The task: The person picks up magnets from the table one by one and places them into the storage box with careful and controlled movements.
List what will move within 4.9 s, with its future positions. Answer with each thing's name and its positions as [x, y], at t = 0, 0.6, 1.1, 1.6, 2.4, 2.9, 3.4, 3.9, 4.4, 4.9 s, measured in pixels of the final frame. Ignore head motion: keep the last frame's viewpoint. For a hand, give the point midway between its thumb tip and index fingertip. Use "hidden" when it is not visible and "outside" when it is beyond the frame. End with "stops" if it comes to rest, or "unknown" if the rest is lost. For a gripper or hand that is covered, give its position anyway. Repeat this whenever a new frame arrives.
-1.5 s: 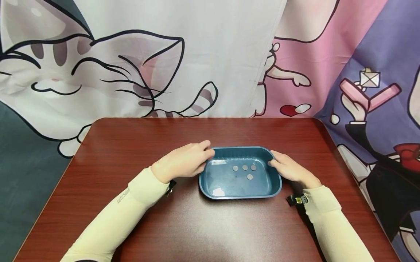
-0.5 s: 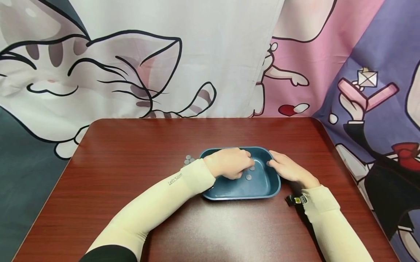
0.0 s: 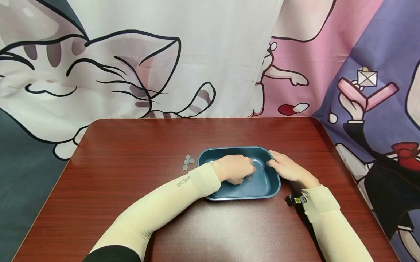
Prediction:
left hand: [247, 177] [246, 179] [247, 178] [248, 174] [236, 163] [207, 159] [190, 168] [186, 172] [183, 169] [179, 168]

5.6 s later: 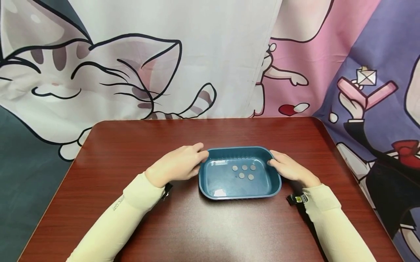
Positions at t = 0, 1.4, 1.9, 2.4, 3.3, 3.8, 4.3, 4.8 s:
left hand: [199, 163] [240, 176] [238, 177] [238, 178] [243, 173] [234, 164] [208, 159] [190, 160]

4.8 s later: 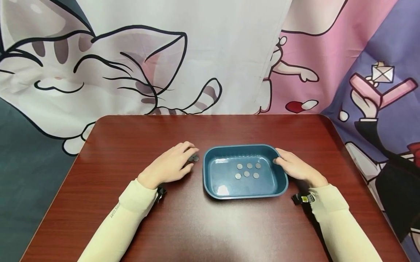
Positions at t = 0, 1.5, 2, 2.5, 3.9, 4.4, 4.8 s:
left hand: [194, 157] [182, 165] [181, 165] [197, 159] [235, 167] stops

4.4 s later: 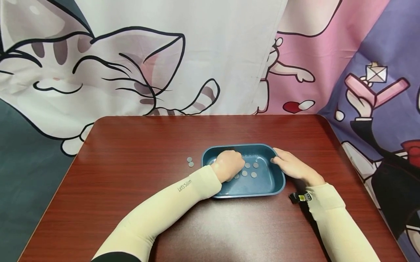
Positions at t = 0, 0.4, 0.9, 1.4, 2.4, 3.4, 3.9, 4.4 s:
left hand: [233, 169] [233, 169] [232, 168] [233, 163] [196, 156] [190, 165] [189, 166] [186, 170]

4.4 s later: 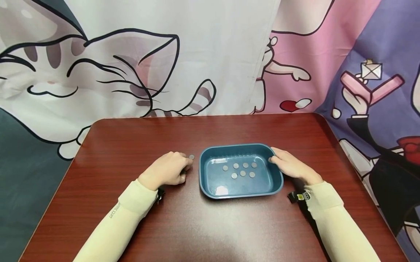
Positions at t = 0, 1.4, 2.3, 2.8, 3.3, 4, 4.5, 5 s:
left hand: [183, 172] [246, 178] [250, 187] [248, 186] [249, 186] [251, 181] [239, 168] [213, 160]

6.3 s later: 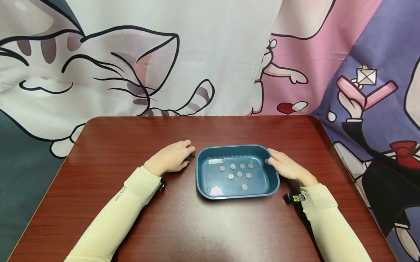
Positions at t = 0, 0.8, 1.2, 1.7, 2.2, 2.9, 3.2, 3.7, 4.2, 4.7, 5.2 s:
left hand: [189, 158] [189, 157] [187, 160] [184, 161] [190, 158] [224, 169] [235, 178] [241, 184] stops

